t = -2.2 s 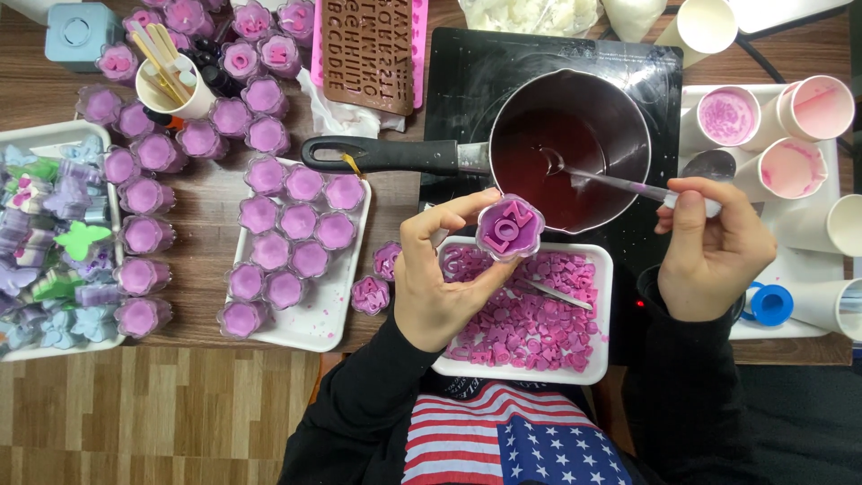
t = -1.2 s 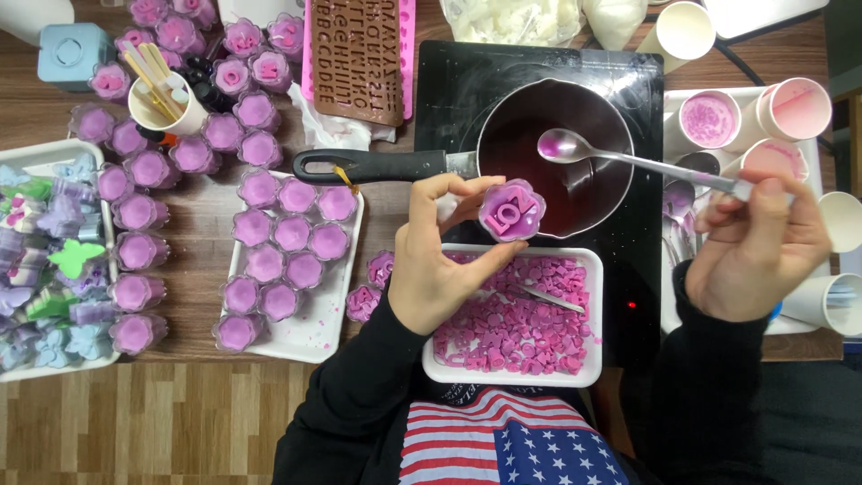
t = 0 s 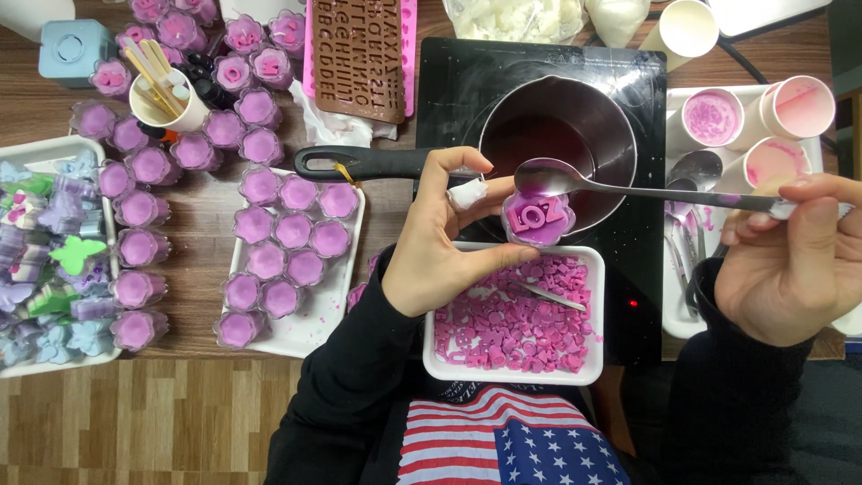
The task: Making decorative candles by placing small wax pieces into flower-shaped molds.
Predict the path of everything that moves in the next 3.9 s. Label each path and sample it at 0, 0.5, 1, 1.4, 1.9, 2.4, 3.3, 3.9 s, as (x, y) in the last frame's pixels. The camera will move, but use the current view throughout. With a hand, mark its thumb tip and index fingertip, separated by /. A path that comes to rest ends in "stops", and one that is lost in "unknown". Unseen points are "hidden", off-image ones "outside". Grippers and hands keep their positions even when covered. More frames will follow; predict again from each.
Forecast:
flower-shaped candle with LOZ letters: (537, 217) (539, 219) (531, 221) (518, 220) (504, 221) (498, 231) (490, 237) (488, 227)
long metal spoon: (653, 193) (667, 177) (681, 162) (670, 152) (643, 158) stops
left hand: (530, 258)/(489, 171) (531, 259)/(490, 173) (527, 261)/(483, 182) (514, 254)/(469, 184) (505, 251)/(457, 185) (501, 264)/(459, 189) (495, 268)/(447, 188) (490, 259)/(444, 191)

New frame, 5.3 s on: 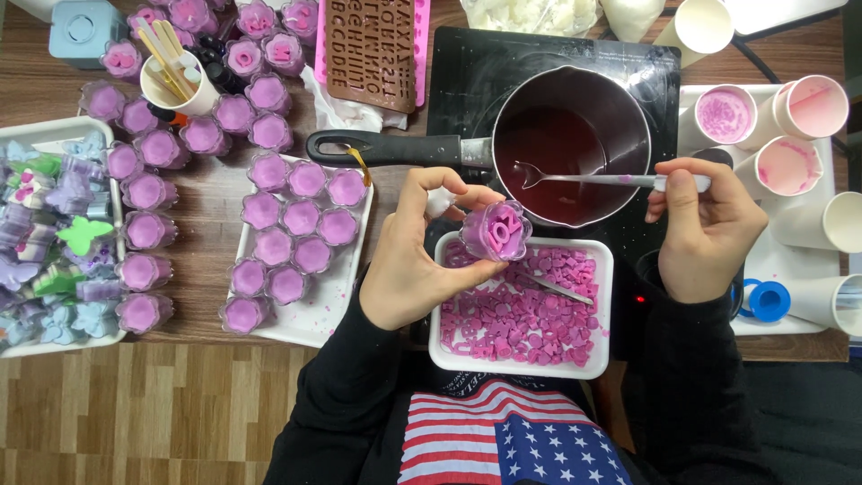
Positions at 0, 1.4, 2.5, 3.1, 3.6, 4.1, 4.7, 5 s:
flower-shaped candle with LOZ letters: (497, 232) (510, 214) (516, 212) (518, 214) (519, 218) (512, 219) (506, 222) (504, 227)
long metal spoon: (606, 179) (663, 157) (656, 210) (655, 212) (648, 219) (662, 206) (683, 156) (667, 155)
left hand: (504, 260)/(464, 190) (515, 247)/(467, 182) (525, 244)/(471, 180) (525, 247)/(474, 178) (522, 250)/(471, 185) (517, 249)/(463, 183) (509, 260)/(452, 200) (507, 270)/(448, 206)
right hand: (676, 169)/(662, 173) (793, 182)/(767, 192) (815, 239)/(782, 242) (816, 246)/(786, 246) (805, 249)/(776, 247) (825, 240)/(792, 233) (815, 202)/(786, 203) (784, 191)/(763, 189)

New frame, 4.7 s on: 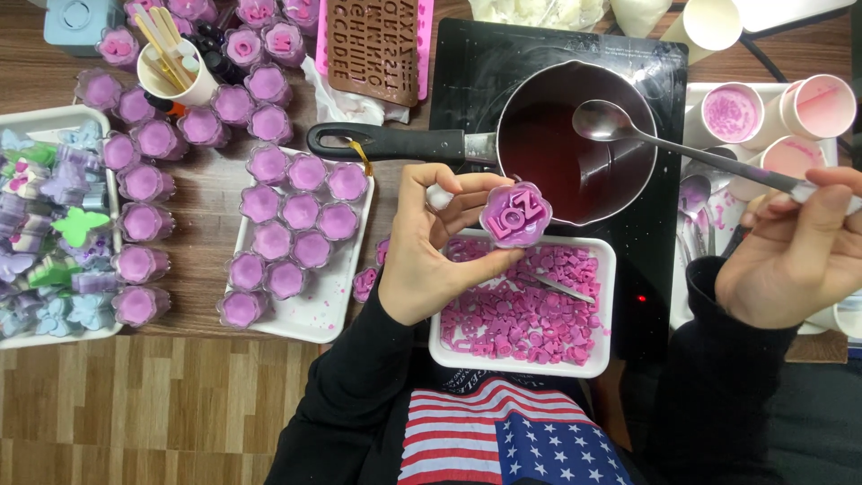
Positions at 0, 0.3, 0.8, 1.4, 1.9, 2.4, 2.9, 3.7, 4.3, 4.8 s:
flower-shaped candle with LOZ letters: (516, 216) (514, 221) (509, 222) (507, 217) (506, 217) (526, 192) (537, 189) (533, 190) (531, 192) (532, 204)
long metal spoon: (694, 154) (677, 152) (649, 159) (641, 160) (629, 174) (689, 155) (675, 199) (669, 217) (669, 218) (719, 165)
left hand: (517, 254)/(462, 191) (515, 264)/(458, 197) (509, 253)/(452, 201) (505, 242)/(454, 198) (505, 240)/(453, 201) (532, 221)/(478, 176) (545, 217)/(492, 169) (540, 217)/(486, 173) (537, 219)/(485, 172) (529, 228)/(482, 184)
right hand: (826, 203)/(797, 204) (795, 191)/(774, 189) (750, 167)/(731, 175) (729, 168)/(718, 170) (705, 171)/(691, 174) (824, 188)/(797, 195) (832, 227)/(799, 234) (830, 245)/(796, 248) (848, 245)/(809, 245) (856, 216)/(821, 216)

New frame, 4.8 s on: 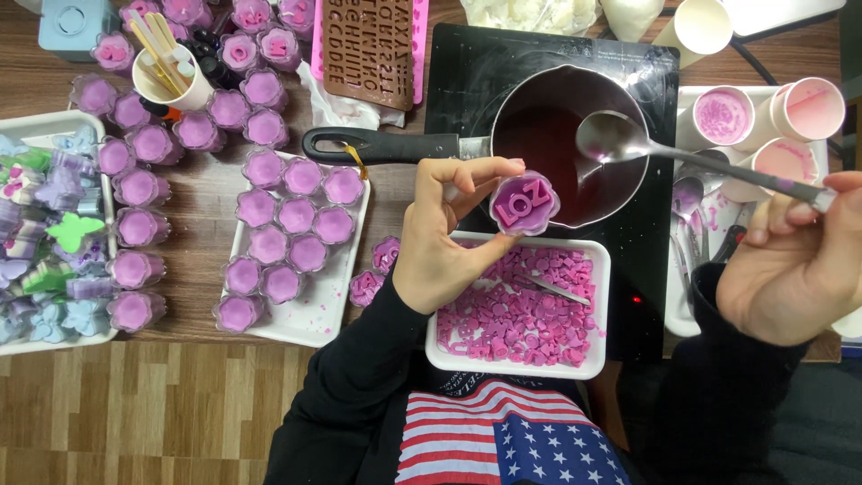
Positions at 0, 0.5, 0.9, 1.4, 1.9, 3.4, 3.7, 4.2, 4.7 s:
flower-shaped candle with LOZ letters: (524, 205) (521, 214) (518, 222) (494, 242) (406, 286) (384, 320) (386, 309) (404, 289) (408, 275)
long metal spoon: (707, 164) (665, 158) (625, 170) (590, 180) (504, 217) stops
flower-shaped candle with pink decorations: (385, 253) (385, 253) (385, 253) (385, 253) (385, 253) (385, 253) (398, 239) (414, 227) (427, 214)
flower-shaped candle with pink decorations: (366, 287) (366, 287) (366, 287) (366, 287) (366, 287) (366, 287) (366, 287) (366, 287) (378, 245)
left hand: (522, 229)/(474, 186) (519, 241)/(466, 203) (520, 252)/(459, 198) (494, 275)/(440, 216) (407, 312)/(354, 278) (395, 334)/(361, 300) (395, 325)/(365, 288) (407, 307)/(385, 273) (412, 293)/(390, 257)
right hand: (843, 213)/(808, 213) (771, 175)/(746, 179) (694, 167)/(679, 170) (641, 187)/(647, 182) (500, 295)/(505, 249) (414, 297)/(400, 256) (424, 268)/(397, 228) (428, 243)/(404, 213) (420, 272)/(407, 244)

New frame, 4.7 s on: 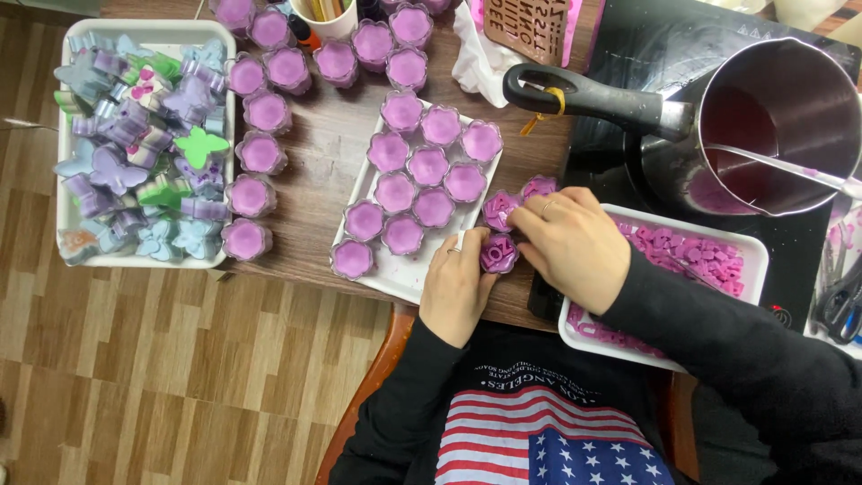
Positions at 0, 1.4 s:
left hand: (493, 273)/(486, 232) (417, 270)/(377, 232)
right hand: (520, 250)/(514, 219) (433, 262)/(406, 219)

